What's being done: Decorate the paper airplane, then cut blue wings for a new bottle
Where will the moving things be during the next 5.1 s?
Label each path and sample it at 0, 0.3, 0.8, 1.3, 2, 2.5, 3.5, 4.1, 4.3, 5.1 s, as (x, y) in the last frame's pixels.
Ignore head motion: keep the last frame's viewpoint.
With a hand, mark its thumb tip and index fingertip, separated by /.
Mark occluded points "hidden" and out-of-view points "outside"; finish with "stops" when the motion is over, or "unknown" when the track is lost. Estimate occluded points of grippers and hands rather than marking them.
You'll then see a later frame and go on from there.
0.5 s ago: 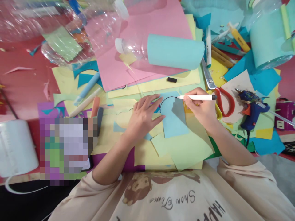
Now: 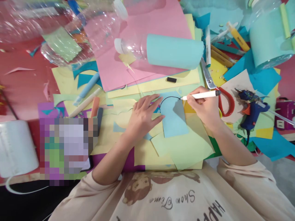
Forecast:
white marker with black tip: (201, 95) (201, 95) (218, 90) (209, 90) (197, 96) (191, 103) (139, 68) stops
black marker cap: (171, 80) (171, 80) (171, 80) (173, 80) (167, 101) (167, 106) (118, 70) stops
folded light blue paper: (174, 117) (174, 117) (174, 117) (174, 117) (174, 117) (174, 117) (174, 117) (172, 110) (176, 114) (172, 120)
left hand: (162, 114)/(162, 99) (162, 114)/(163, 100) (163, 114)/(163, 99) (165, 83)/(173, 76) (168, 103)/(170, 100) (169, 108)/(170, 104) (156, 106)/(156, 93) (177, 136)/(185, 135) (176, 127)/(182, 120) (174, 126)/(184, 117)
right hand: (188, 97)/(192, 101) (188, 98)/(193, 103) (199, 94)/(203, 98) (198, 88)/(197, 87) (188, 97)/(185, 98) (183, 105)/(186, 104) (187, 95)/(183, 88) (182, 100)/(183, 97) (186, 97)/(190, 96) (188, 101)/(193, 99)

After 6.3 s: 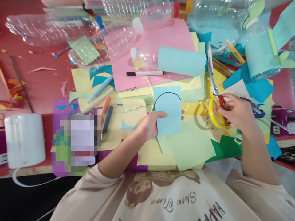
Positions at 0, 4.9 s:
folded light blue paper: (168, 110) (170, 119)
left hand: (169, 115)/(179, 108) (172, 115)/(168, 118)

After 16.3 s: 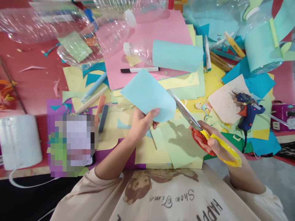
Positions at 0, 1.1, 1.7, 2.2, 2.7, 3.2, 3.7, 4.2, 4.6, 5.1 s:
folded light blue paper: (149, 96) (143, 90) (152, 92) (162, 104) (170, 115) (170, 116) (174, 106) (169, 96) (165, 100) (164, 103)
scissors with red and yellow handles: (198, 126) (210, 107) (216, 108) stops
left hand: (158, 110)/(156, 117) (152, 103)/(150, 110) (158, 103)/(152, 111) (165, 111)/(157, 123) (174, 123)/(160, 132) (174, 122)/(159, 133) (149, 95)/(160, 102) (159, 104)/(162, 97) (161, 109)/(160, 95) (161, 110)/(165, 101)
right hand: (209, 141)/(190, 131) (213, 114)/(217, 104) (182, 94)/(178, 95) (181, 101)/(173, 100) (183, 99)/(185, 100) (184, 99)/(178, 101) (185, 93)/(183, 89) (180, 103)/(179, 93) (176, 110)/(174, 101) (180, 107)/(175, 101)

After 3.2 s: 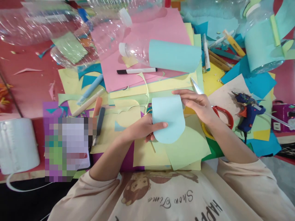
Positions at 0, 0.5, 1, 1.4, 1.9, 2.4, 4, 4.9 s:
folded light blue paper: (168, 118) (172, 107) (167, 98) (163, 102) (161, 105) (159, 105) (156, 111) (162, 113)
scissors with red and yellow handles: (215, 110) (215, 110) (215, 110) (215, 110) (215, 110) (209, 107) (224, 119) (212, 124)
left hand: (172, 125)/(157, 135) (146, 98)/(158, 104) (157, 106)/(160, 99) (158, 111)/(157, 96) (159, 112)/(163, 103) (154, 110)/(159, 100) (153, 114)/(154, 99) (157, 123)/(161, 107)
right hand: (182, 101)/(176, 103) (183, 95)/(182, 90) (178, 104)/(178, 94) (174, 112)/(172, 103) (178, 109)/(173, 102) (215, 118)/(218, 109) (217, 133)/(217, 118) (211, 140)/(207, 122)

